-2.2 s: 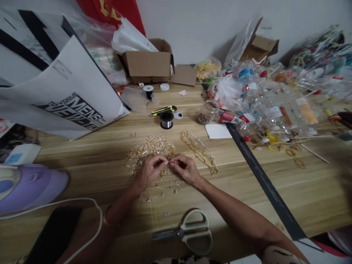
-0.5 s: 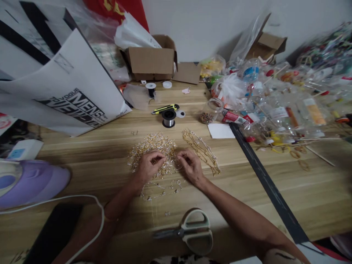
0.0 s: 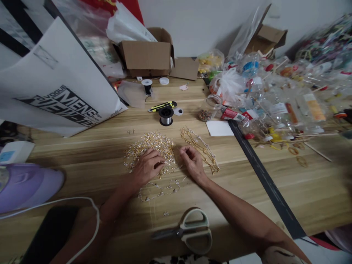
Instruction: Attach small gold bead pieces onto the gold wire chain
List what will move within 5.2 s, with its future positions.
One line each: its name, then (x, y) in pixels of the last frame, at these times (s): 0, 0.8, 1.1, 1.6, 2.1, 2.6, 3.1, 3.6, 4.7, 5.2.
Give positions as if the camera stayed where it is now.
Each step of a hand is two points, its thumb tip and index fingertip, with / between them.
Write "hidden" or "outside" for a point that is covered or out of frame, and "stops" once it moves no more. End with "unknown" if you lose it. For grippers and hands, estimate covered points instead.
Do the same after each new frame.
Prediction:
left hand: (165, 163)/(166, 164) (177, 172)/(179, 173) (174, 171)/(177, 171) (171, 167)/(173, 166) (164, 165)/(164, 167) (164, 172)/(162, 174) (164, 168)/(161, 174) (161, 161)/(161, 162) (159, 162)/(161, 162) (157, 163)/(157, 166)

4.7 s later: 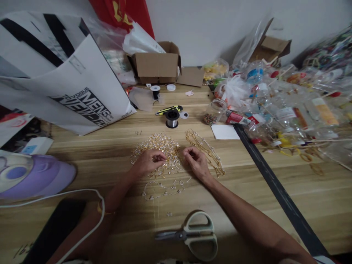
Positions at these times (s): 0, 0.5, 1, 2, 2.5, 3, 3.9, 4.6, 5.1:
left hand: (164, 161)/(166, 161) (162, 162)/(162, 165) (163, 157)/(164, 160) (168, 162)/(167, 165) (163, 159)/(164, 162) (160, 157)/(164, 158) (163, 158)/(165, 160) (162, 173)/(161, 175) (161, 172)/(161, 174)

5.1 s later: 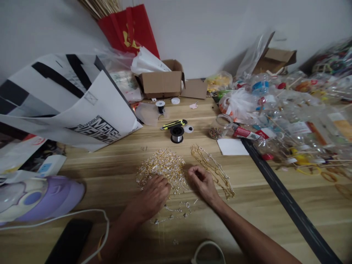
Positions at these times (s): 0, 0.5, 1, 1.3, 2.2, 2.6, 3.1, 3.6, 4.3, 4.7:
small gold bead piece: hidden hidden (171, 182) (171, 178) (171, 175) (179, 181) stops
left hand: (166, 194)/(167, 195) (166, 190)/(167, 192) (169, 183)/(170, 184) (173, 180)/(171, 179) (172, 178)/(171, 173) (180, 184)/(178, 179) (180, 185)/(179, 179) (179, 184)/(179, 178) (178, 183)/(181, 180) (178, 184)/(183, 181)
right hand: (189, 173)/(189, 176) (190, 173)/(190, 176) (189, 174)/(189, 177) (190, 173)/(190, 177) (190, 173)/(190, 177) (186, 183)/(185, 186) (185, 187)/(183, 189) stops

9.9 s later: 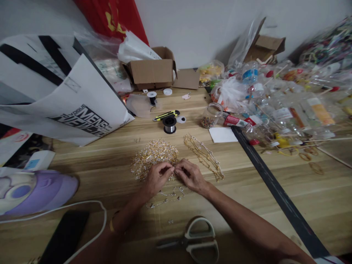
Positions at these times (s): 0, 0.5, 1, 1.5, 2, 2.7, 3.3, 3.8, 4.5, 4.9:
left hand: (173, 169)/(173, 173) (172, 168)/(173, 172) (172, 167)/(172, 172) (171, 167)/(171, 172) (171, 168)/(172, 171) (171, 168)/(172, 172) (162, 165)/(162, 167) (161, 168)/(163, 171) (158, 180)/(159, 186) (156, 175)/(157, 181)
right hand: (176, 171)/(176, 173) (180, 167)/(177, 171) (185, 163)/(179, 167) (181, 169)/(179, 166) (177, 172)/(173, 171) (177, 171)/(174, 171) (180, 166)/(178, 168) (180, 166)/(178, 169) (181, 163)/(180, 166) (182, 162)/(181, 164)

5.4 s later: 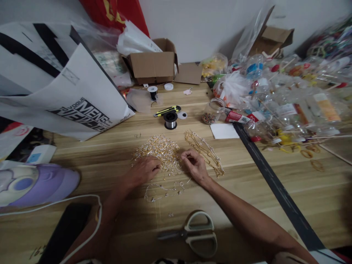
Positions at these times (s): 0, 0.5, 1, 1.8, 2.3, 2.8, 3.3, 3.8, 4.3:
left hand: (157, 168)/(157, 173) (165, 164)/(166, 164) (162, 159)/(162, 161) (161, 157)/(161, 156) (161, 157)/(162, 157) (161, 158)/(163, 157) (162, 161)/(163, 163) (161, 160)/(161, 162) (161, 160)/(163, 160)

